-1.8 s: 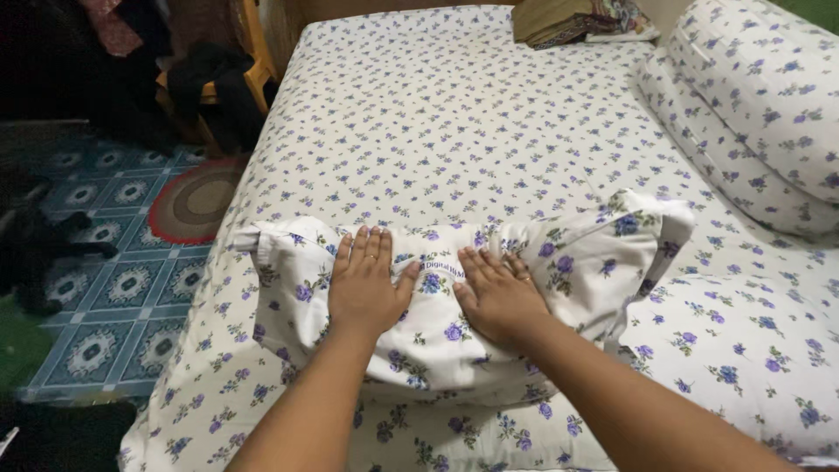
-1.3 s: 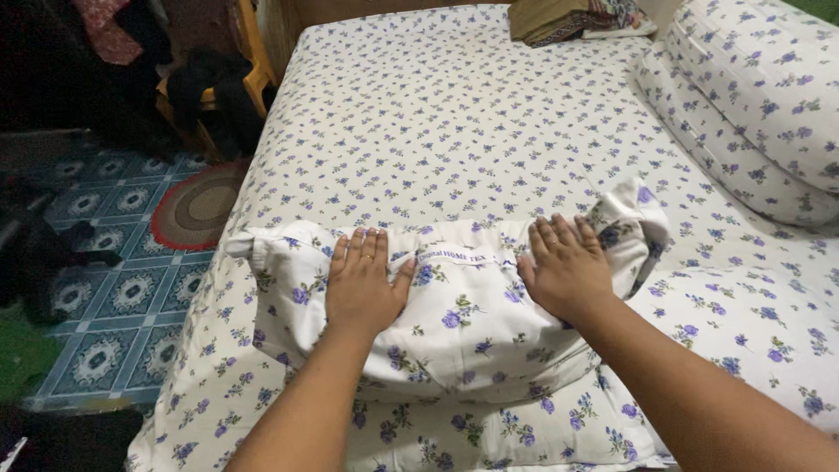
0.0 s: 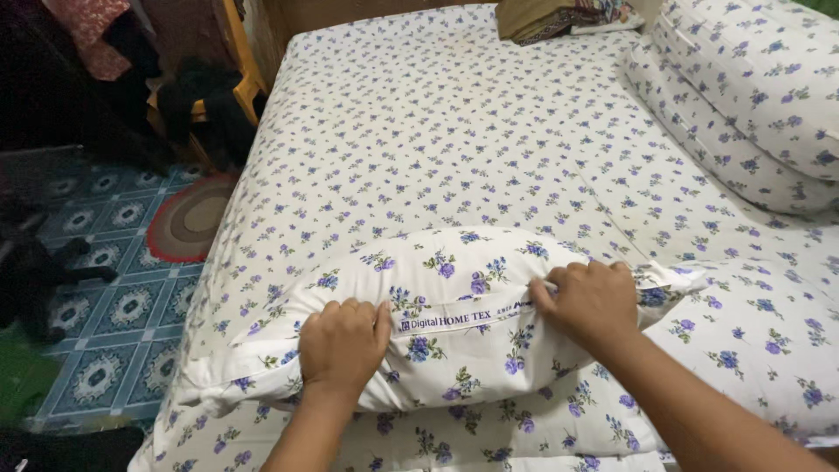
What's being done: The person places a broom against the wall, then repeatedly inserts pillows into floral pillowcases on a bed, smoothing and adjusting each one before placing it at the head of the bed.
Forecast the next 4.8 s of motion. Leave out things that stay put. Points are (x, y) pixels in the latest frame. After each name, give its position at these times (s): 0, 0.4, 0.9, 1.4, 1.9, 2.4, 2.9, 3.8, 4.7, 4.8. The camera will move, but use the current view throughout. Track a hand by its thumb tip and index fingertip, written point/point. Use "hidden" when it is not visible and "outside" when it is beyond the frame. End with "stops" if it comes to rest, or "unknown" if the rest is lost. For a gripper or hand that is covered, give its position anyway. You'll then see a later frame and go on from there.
pillow in white floral pillowcase: (446, 321) (442, 384) (442, 384) (442, 384) (442, 384) (442, 384) (457, 419) (451, 370) (455, 376) (449, 377)
left hand: (388, 306)/(366, 325) (144, 322)/(168, 358) (182, 345)/(200, 369) (184, 343)/(198, 379) (190, 364)/(207, 400) (216, 372)/(250, 398) (299, 359)/(307, 387) (285, 328)/(303, 335) (315, 203)/(257, 171) (381, 226)/(340, 189)
right hand: (537, 287)/(559, 288) (701, 224)/(713, 252) (643, 254)/(632, 293) (691, 245)/(687, 268) (677, 268)/(665, 295) (657, 273)/(634, 298) (582, 287)/(561, 304) (604, 257)/(599, 264) (479, 297)/(491, 265) (478, 296)/(489, 264)

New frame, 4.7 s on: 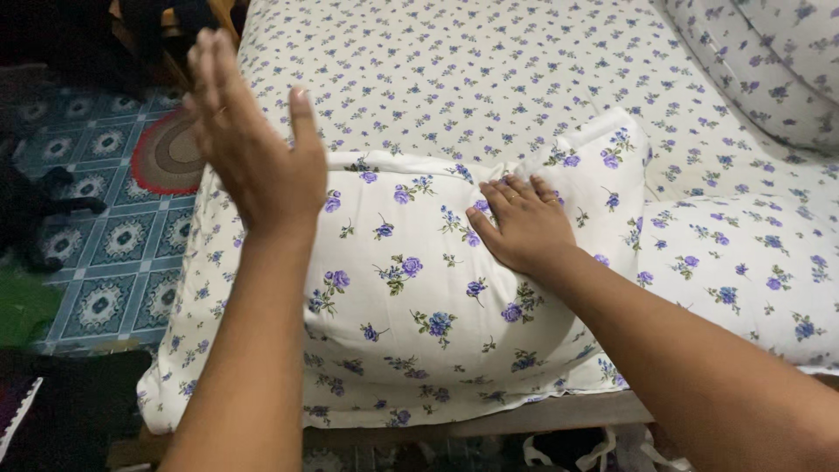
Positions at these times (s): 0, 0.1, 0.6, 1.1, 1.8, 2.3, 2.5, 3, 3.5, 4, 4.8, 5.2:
pillow in white floral pillowcase: (446, 269) (443, 267) (432, 274) (432, 284) (447, 154) (446, 254) (442, 246) (439, 258) (430, 241) (435, 247) (439, 244) (551, 225)
left hand: (291, 97)/(216, 49) (368, 130)/(320, 84) (383, 215)/(353, 185) (390, 206)/(360, 213) (338, 226)/(335, 228) (450, 225)/(436, 180) (429, 243)/(418, 197) (312, 193)/(280, 177) (396, 158)/(377, 133) (378, 173)/(375, 172) (279, 222)/(306, 248) (327, 143)/(359, 160)
right hand: (473, 214)/(488, 182) (473, 213)/(486, 181) (477, 172)/(510, 129) (485, 199)/(520, 203) (530, 220)/(568, 226) (437, 233)/(438, 190) (464, 229)/(469, 186) (573, 192)/(585, 181) (430, 157)/(438, 135) (441, 163)/(445, 169) (578, 218)/(575, 247) (737, 184)/(739, 206)

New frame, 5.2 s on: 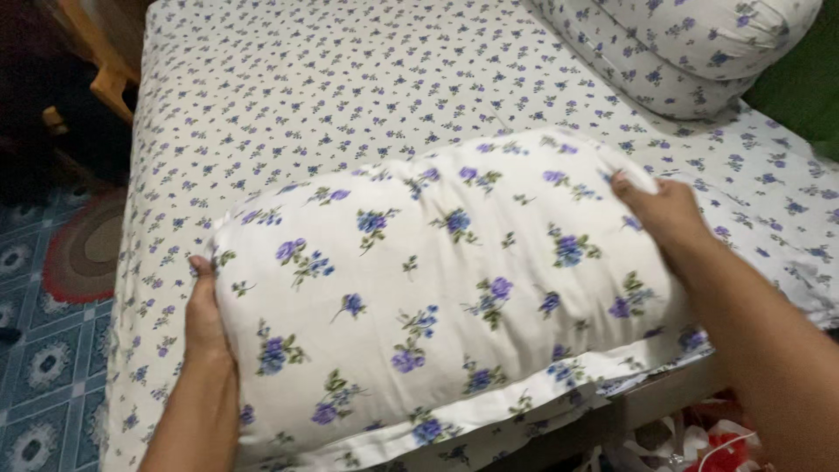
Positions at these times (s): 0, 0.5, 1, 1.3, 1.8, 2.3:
pillow in white floral pillowcase: (439, 295) (667, 228) (633, 269) (636, 266) (650, 263) (645, 262)
left hand: (195, 258)/(247, 255) (446, 239)/(463, 247) (480, 264)/(448, 285) (552, 263)/(500, 238) (524, 310)/(482, 284) (407, 403)/(371, 365)
right hand: (614, 185)/(624, 201) outside (769, 200)/(796, 198) (733, 222)/(750, 202) (707, 220)/(735, 202) (458, 364)/(443, 328)

